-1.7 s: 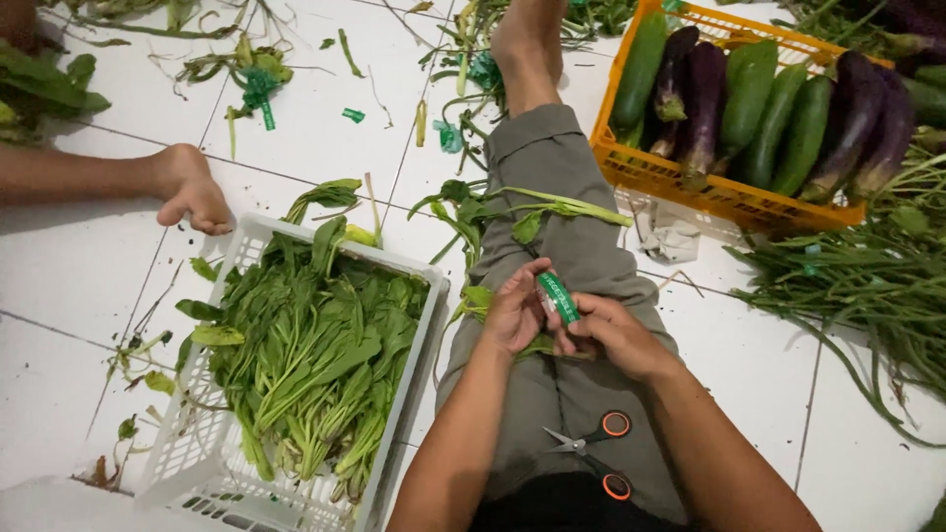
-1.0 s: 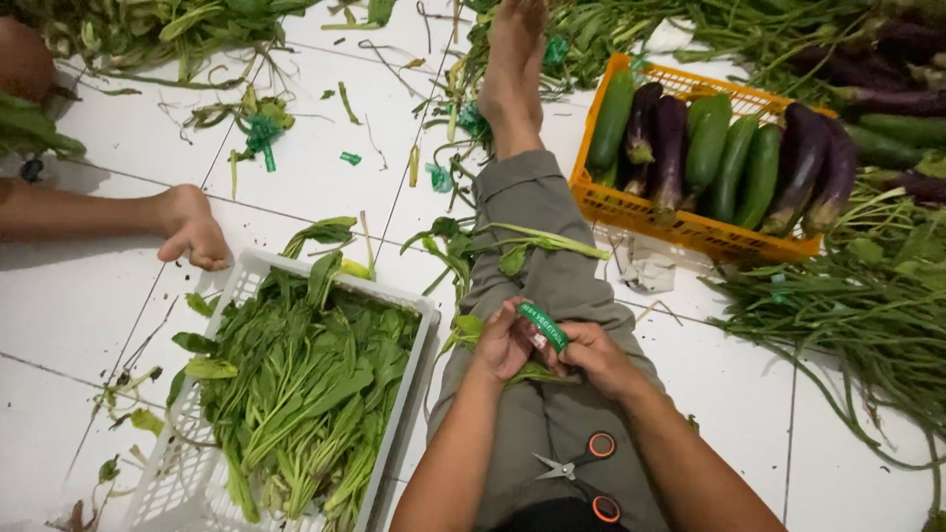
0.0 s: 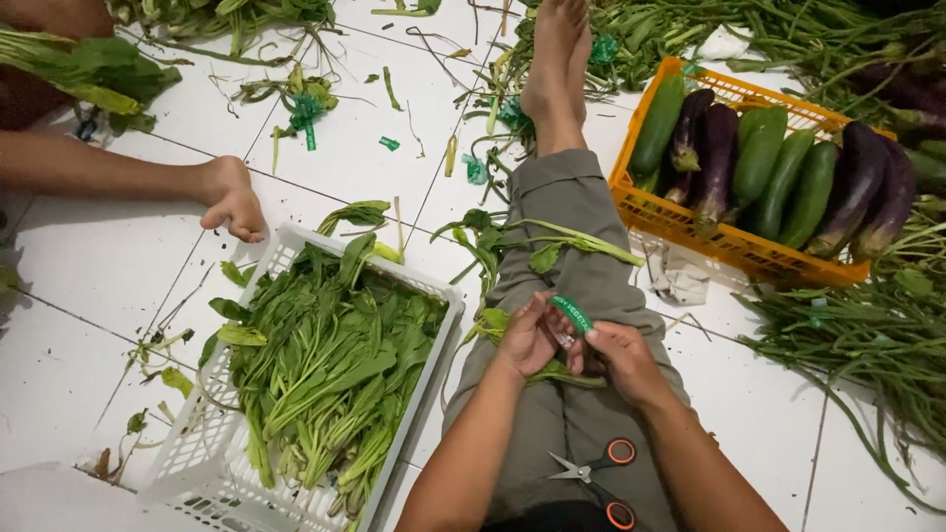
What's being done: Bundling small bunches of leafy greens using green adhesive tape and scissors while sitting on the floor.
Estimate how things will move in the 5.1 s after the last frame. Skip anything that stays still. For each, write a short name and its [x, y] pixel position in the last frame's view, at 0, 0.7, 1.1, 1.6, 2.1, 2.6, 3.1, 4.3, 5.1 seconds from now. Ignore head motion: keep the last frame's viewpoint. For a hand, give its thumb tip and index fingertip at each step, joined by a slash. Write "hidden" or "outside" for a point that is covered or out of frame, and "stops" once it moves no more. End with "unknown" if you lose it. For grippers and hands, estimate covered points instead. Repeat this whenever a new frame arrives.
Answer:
left hand: [538, 292]/[553, 294] [530, 296]/[550, 304] [533, 304]/[548, 299] [533, 304]/[548, 302] [531, 306]/[545, 302] [530, 304]/[546, 301] [529, 304]/[545, 302] [528, 301]/[542, 319] [526, 303]/[540, 313]
right hand: [588, 334]/[573, 343] [577, 347]/[574, 329] [583, 355]/[584, 355] [589, 353]/[587, 349] [587, 357]/[584, 354] [585, 364]/[581, 360] [582, 362]/[579, 359] [576, 352]/[563, 337] [574, 351]/[564, 334]

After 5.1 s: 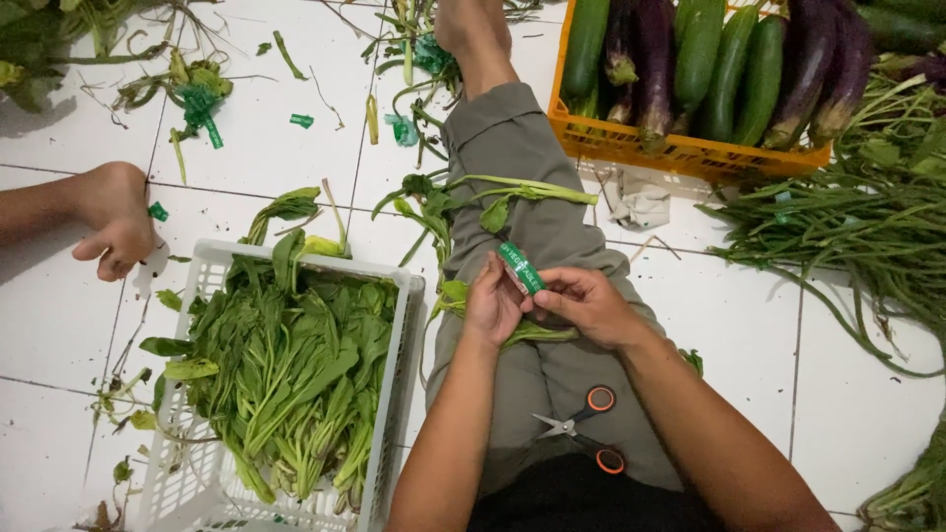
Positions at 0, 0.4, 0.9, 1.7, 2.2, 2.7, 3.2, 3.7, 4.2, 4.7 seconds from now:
left hand: [487, 253]/[504, 261] [486, 255]/[504, 262] [483, 260]/[501, 265] [483, 256]/[506, 281] [480, 253]/[504, 275] [480, 252]/[503, 275] [477, 248]/[502, 274] [476, 254]/[494, 265] [473, 254]/[492, 262] [470, 252]/[492, 276]
right hand: [540, 299]/[528, 282] [545, 297]/[535, 285] [540, 301]/[546, 300] [544, 312]/[551, 303] [545, 309]/[551, 296] [542, 294]/[542, 284] [543, 294]/[545, 285] [538, 305]/[544, 292] stops

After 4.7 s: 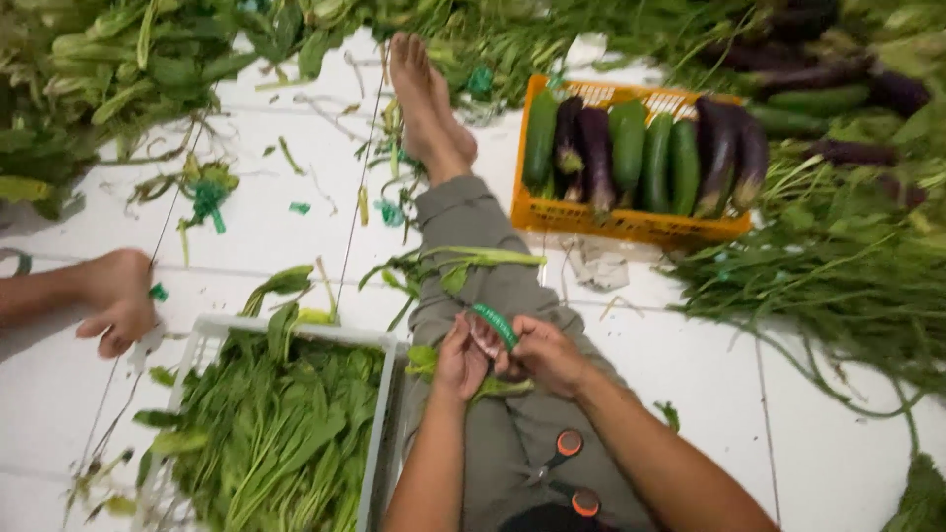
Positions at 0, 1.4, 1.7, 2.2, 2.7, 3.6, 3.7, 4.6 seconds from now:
green tape roll: [491, 328] [489, 319] [539, 298] [505, 340] [465, 359] [493, 357] [493, 358] [496, 383]
left hand: [454, 311]/[474, 331] [455, 307]/[477, 317] [449, 307]/[480, 294] [457, 305]/[483, 292] [430, 361]/[430, 339] [489, 382]/[485, 364] [490, 380]/[487, 365] [487, 390]/[483, 371]
right hand: [513, 352]/[516, 342] [509, 336]/[506, 333] [561, 316]/[564, 273] [551, 358]/[551, 273] [507, 379]/[473, 311] [510, 389]/[496, 321] [513, 388]/[498, 321] [516, 409]/[487, 345]

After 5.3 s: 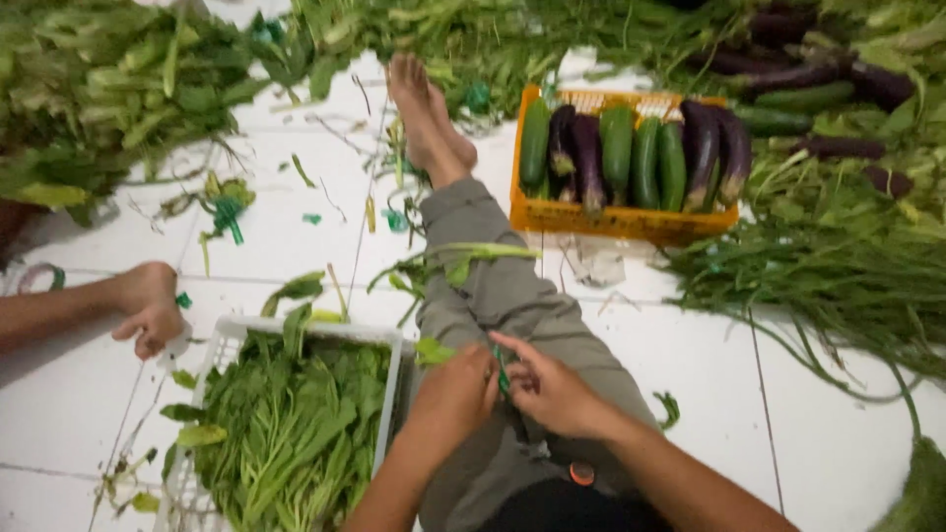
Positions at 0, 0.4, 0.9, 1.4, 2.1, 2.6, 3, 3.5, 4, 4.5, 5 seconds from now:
green tape roll: [503, 374] [507, 368] [508, 368] [512, 369] [505, 361] [473, 355] [469, 334] [473, 337] [485, 386] [524, 476] [534, 492]
orange and black scissors: [556, 454] [556, 454] [556, 454] [556, 454] [556, 454] [556, 454] [556, 454] [547, 451] [598, 454] [619, 473] [585, 468]
left hand: [489, 380]/[487, 373] [496, 372]/[491, 366] [481, 386]/[478, 385] [481, 387]/[481, 392] [473, 384]/[471, 383] [457, 350]/[448, 353] [458, 321]/[449, 323] [452, 324]/[442, 321] [466, 377]/[462, 371] [511, 459]/[502, 451] [522, 466]/[516, 461]
right hand: [516, 396]/[492, 337] [521, 395]/[501, 339] [509, 394]/[495, 395] [514, 400]/[501, 398] [504, 380]/[502, 387] [484, 369]/[471, 369] [478, 344]/[472, 331] [560, 459]/[547, 430] [626, 475]/[596, 431] [652, 509]/[623, 457] [611, 482]/[579, 450]

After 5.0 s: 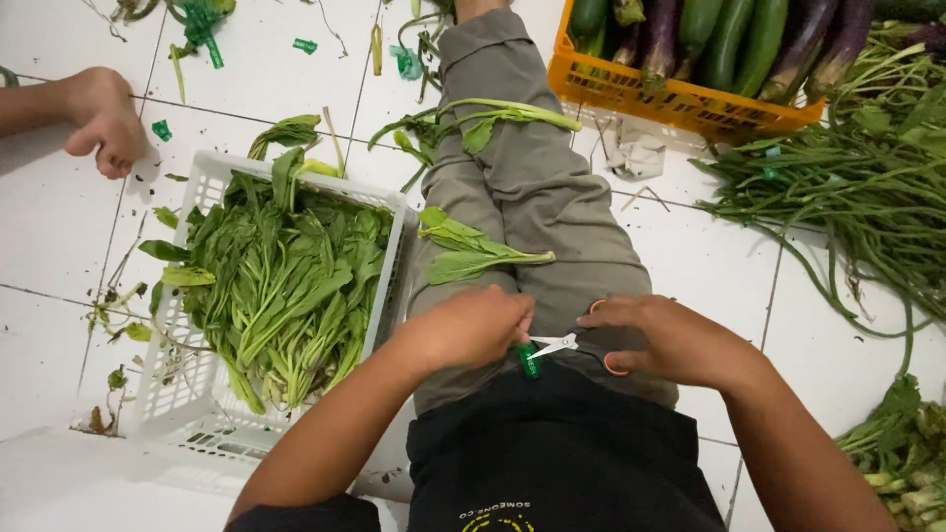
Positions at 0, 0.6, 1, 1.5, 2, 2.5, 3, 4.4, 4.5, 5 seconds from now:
green tape roll: [528, 359] [541, 310] stops
orange and black scissors: [579, 343] [581, 331] [580, 328] [570, 307] [589, 316] stops
small bunch of leafy greens: [476, 253] [476, 253] [476, 253] [476, 253] [476, 253] [476, 253] [487, 243] [586, 293] stops
cut strip of green tape: hidden [525, 309] [482, 268] [529, 306] [550, 320] [682, 329] [704, 330] [581, 278] [585, 274] [581, 280]
left hand: [521, 334]/[514, 328] [508, 305]/[505, 298] [424, 248]/[463, 269] [465, 283]/[501, 305] [503, 303]/[531, 320] [499, 301]/[503, 260] [503, 264]/[503, 234] [530, 274]/[570, 228] [543, 282]/[577, 232] [560, 265]/[591, 268]
right hand: [611, 361]/[583, 327] [606, 342]/[591, 322] [603, 355]/[606, 346] [575, 340]/[575, 307] [576, 328]/[572, 328] [698, 343]/[701, 347] [733, 342]/[726, 348] [597, 298]/[609, 303] [597, 296]/[608, 302] [591, 305]/[602, 305]

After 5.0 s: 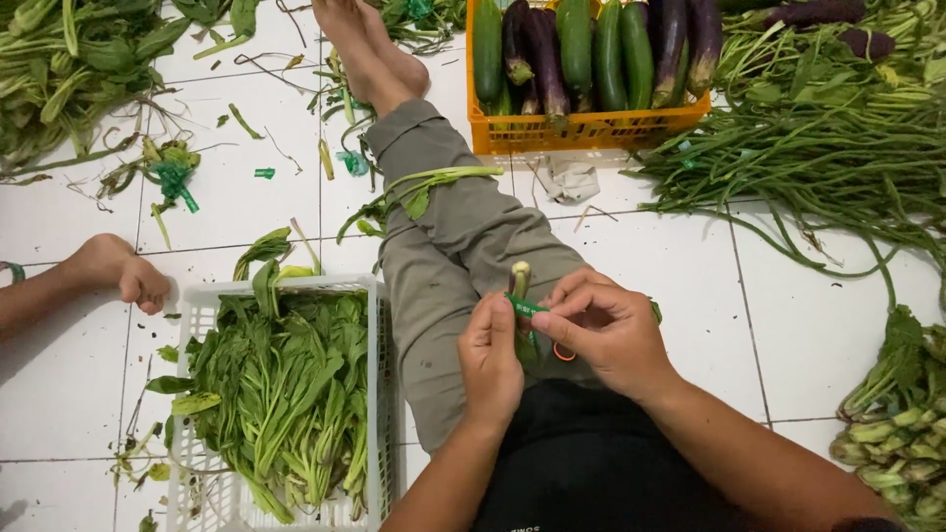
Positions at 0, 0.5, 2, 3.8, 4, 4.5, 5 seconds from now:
orange and black scissors: [562, 349] [562, 349] [562, 349] [562, 349] [562, 349] [540, 328] [537, 321]
small bunch of leafy greens: [523, 318] [522, 339] [541, 342] outside hidden hidden hidden
cut strip of green tape: [525, 307] [521, 320] [556, 335] outside hidden hidden hidden
left hand: [502, 299]/[532, 294] [494, 307]/[519, 301] [521, 327]/[533, 305] [445, 326]/[419, 297] [492, 334]/[465, 299] [468, 325]/[449, 305] [281, 440]/[260, 441]
right hand: [538, 326]/[549, 323] [537, 324]/[540, 321] [558, 351]/[560, 347] outside outside [563, 336]/[555, 312] [565, 330]/[565, 313]

